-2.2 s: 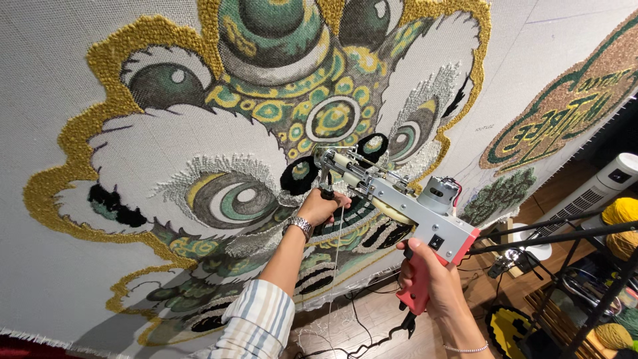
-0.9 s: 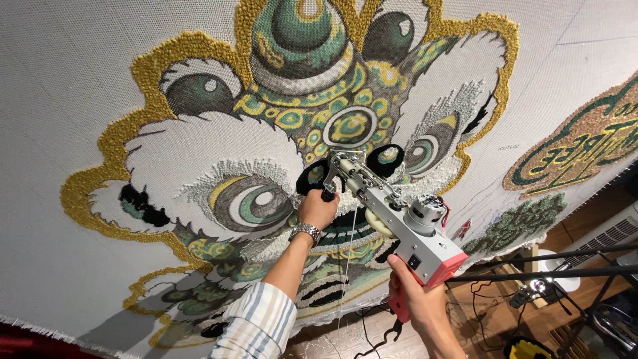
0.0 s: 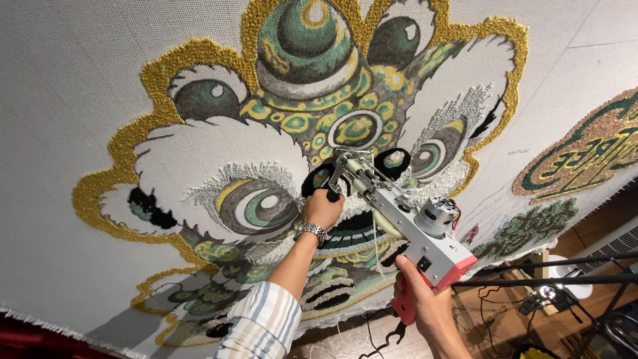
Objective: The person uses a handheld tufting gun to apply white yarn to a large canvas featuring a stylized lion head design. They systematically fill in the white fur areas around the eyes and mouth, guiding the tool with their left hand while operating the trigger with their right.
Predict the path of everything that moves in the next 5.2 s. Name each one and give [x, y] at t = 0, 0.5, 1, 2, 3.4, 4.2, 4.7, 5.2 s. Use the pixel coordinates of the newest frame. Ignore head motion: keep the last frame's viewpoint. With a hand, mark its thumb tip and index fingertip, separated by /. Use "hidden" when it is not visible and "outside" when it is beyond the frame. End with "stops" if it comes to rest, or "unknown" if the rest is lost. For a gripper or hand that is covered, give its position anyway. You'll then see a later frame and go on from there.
grey and pink tufting gun: [409, 227] [432, 235] [467, 245] [447, 238] [407, 223] [439, 227] [472, 243] [491, 243]
white yarn strand: [377, 249] [370, 257] [379, 274] [361, 275] [365, 250] [368, 254] [381, 275] [402, 272]
left hand: [343, 196]/[337, 200] [375, 211]/[368, 197] [391, 224]/[390, 230] [376, 226]/[376, 229] [363, 196]/[350, 201] [378, 207]/[373, 204] [395, 216]/[395, 224] [344, 185]/[341, 162]
right hand: [401, 260]/[403, 267] [439, 273]/[426, 269] [483, 291]/[456, 287] [461, 277]/[438, 277] [406, 257]/[410, 263] [444, 265]/[433, 259] [492, 287]/[476, 279] [514, 298]/[483, 283]

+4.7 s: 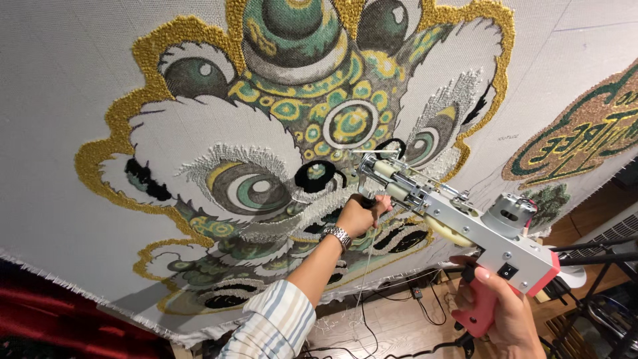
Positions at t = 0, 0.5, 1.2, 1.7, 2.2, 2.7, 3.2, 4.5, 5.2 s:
grey and pink tufting gun: [465, 227] [484, 227] [478, 236] [472, 235] [468, 236] [459, 234] [463, 233] [473, 224] [470, 218]
white yarn strand: [369, 257] [389, 254] [389, 254] [389, 254] [389, 254] [372, 264] [373, 265] [384, 252] [385, 249]
left hand: [389, 200]/[389, 208] [338, 168]/[335, 145] [332, 151]/[332, 139] [334, 149]/[330, 138] [337, 166]/[331, 145] [390, 218]/[387, 209] [392, 221]/[385, 224] [398, 211]/[404, 212] [402, 207]/[401, 209]
right hand: [481, 271]/[466, 262] [502, 282]/[473, 267] [498, 286]/[471, 272] [490, 284]/[466, 273] [486, 283]/[468, 280] [479, 282]/[456, 276] [480, 280]/[462, 273] [488, 266]/[465, 264] [484, 258]/[462, 254]

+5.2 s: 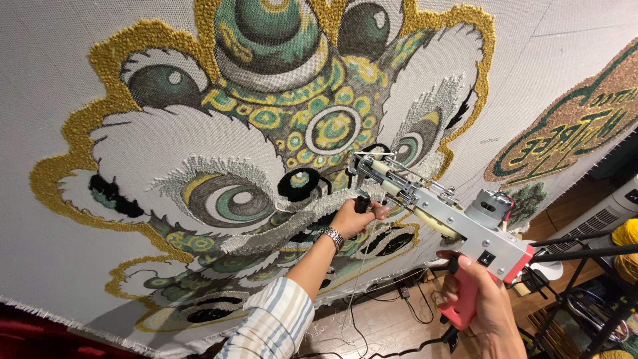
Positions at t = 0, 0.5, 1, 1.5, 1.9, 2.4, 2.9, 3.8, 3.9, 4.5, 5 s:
grey and pink tufting gun: [449, 219] [424, 200] [399, 204] [400, 202] [410, 203] [453, 214] [464, 220] [451, 212] [448, 210] [405, 202] [406, 194]
white yarn strand: [367, 255] [358, 240] [354, 238] [347, 237] [350, 237] [368, 244] [377, 252] [370, 249] [369, 249] [356, 237] [357, 229]
left hand: [383, 211]/[382, 213] [374, 188]/[369, 185] [363, 182]/[357, 180] [347, 173]/[350, 174] [367, 182]/[360, 175] [387, 199]/[387, 199] [394, 207]/[390, 205] [389, 206]/[384, 207] [388, 203]/[384, 202] [370, 183]/[367, 185] [368, 174]/[361, 179]
right hand: [463, 260]/[442, 256] [430, 243]/[434, 242] [400, 242]/[411, 233] [400, 241]/[404, 239] [408, 243]/[412, 249] [465, 261]/[456, 256] [479, 268]/[457, 257] [467, 254]/[444, 248] [464, 250]/[443, 245] [415, 240]/[426, 220] [412, 233]/[423, 219]

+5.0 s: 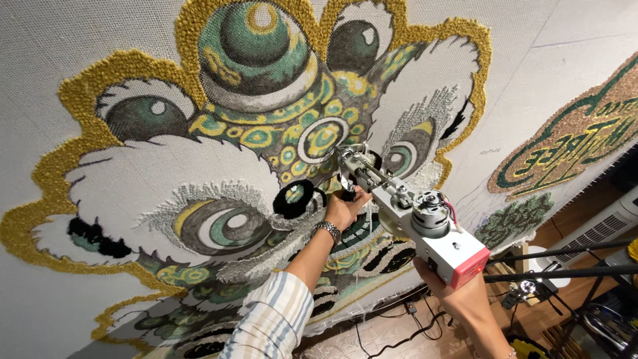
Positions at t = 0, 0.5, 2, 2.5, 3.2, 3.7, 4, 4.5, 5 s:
grey and pink tufting gun: [409, 217] [433, 221] [519, 257] [516, 258] [511, 262] [506, 261] stops
white yarn strand: [359, 254] [352, 265] [404, 289] stops
left hand: [369, 196]/[361, 200] [383, 207]/[375, 210] [347, 173]/[344, 176] [356, 189]/[352, 193] [344, 168]/[340, 170] [355, 178]/[341, 174] [354, 186]/[344, 187] [389, 231]/[381, 213] [361, 190]/[363, 194]
right hand: [418, 263]/[428, 246] [444, 272]/[447, 253] [541, 318]/[526, 286] [534, 316]/[516, 293] [532, 321]/[518, 298] [527, 320]/[515, 298] [525, 322]/[513, 298] [522, 318]/[492, 300] [522, 317]/[494, 300]

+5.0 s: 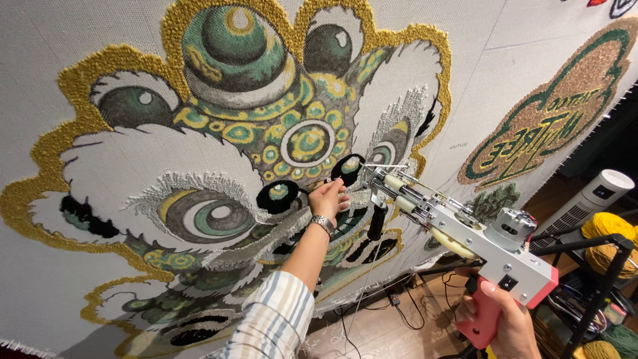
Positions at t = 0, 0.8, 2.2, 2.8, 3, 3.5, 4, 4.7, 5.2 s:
grey and pink tufting gun: [469, 235] [472, 243] [462, 239] [471, 234] [432, 216] [338, 227] [356, 260] [419, 220] [455, 218]
white yarn strand: [377, 259] [377, 259] [366, 265] [374, 274] [388, 262] [447, 330] [578, 81] [348, 253] [367, 252]
left hand: [343, 182]/[345, 186] [349, 198]/[348, 195] [390, 229]/[385, 216] [389, 225]/[394, 226] [358, 213]/[353, 217] [291, 229]/[289, 239] [296, 253]/[297, 264] [343, 217]/[345, 220] [375, 213]/[369, 213]
right hand: [485, 284]/[463, 273] [489, 293]/[469, 281] [487, 290]/[456, 281] [396, 267]/[383, 251] [411, 304]/[421, 298] [567, 273]/[562, 268] outside [467, 292]/[438, 262] [462, 261]/[457, 262]

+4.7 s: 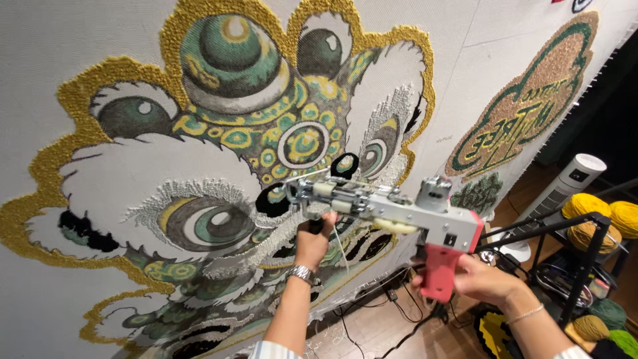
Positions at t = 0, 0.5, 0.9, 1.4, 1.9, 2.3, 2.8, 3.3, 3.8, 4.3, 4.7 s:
grey and pink tufting gun: [407, 212] [441, 208] [435, 206] [434, 204] [428, 197] [408, 186] [386, 183] [385, 180] [386, 181] [431, 184] [456, 190]
white yarn strand: [341, 249] [359, 248] [361, 243] [358, 242] [354, 239] [346, 241] [336, 237] [338, 229] [347, 228] [364, 233] [364, 240]
left hand: [333, 216]/[336, 219] [365, 209]/[359, 210] [364, 199]/[359, 196] [363, 197]/[357, 193] [358, 193]/[354, 191] [347, 186]/[339, 189] [323, 175]/[336, 171] [327, 171]/[336, 164] [327, 171]/[338, 165] [365, 184]/[371, 183] [375, 195]/[376, 197]
right hand: [458, 277]/[428, 252] [451, 248]/[446, 250] [445, 245]/[447, 247] [444, 241]/[445, 244] [435, 234]/[437, 236] [422, 222]/[425, 205] [423, 218]/[427, 206] [418, 217]/[418, 199] [419, 220]/[420, 203] [452, 227]/[457, 216] [481, 235]/[478, 222]

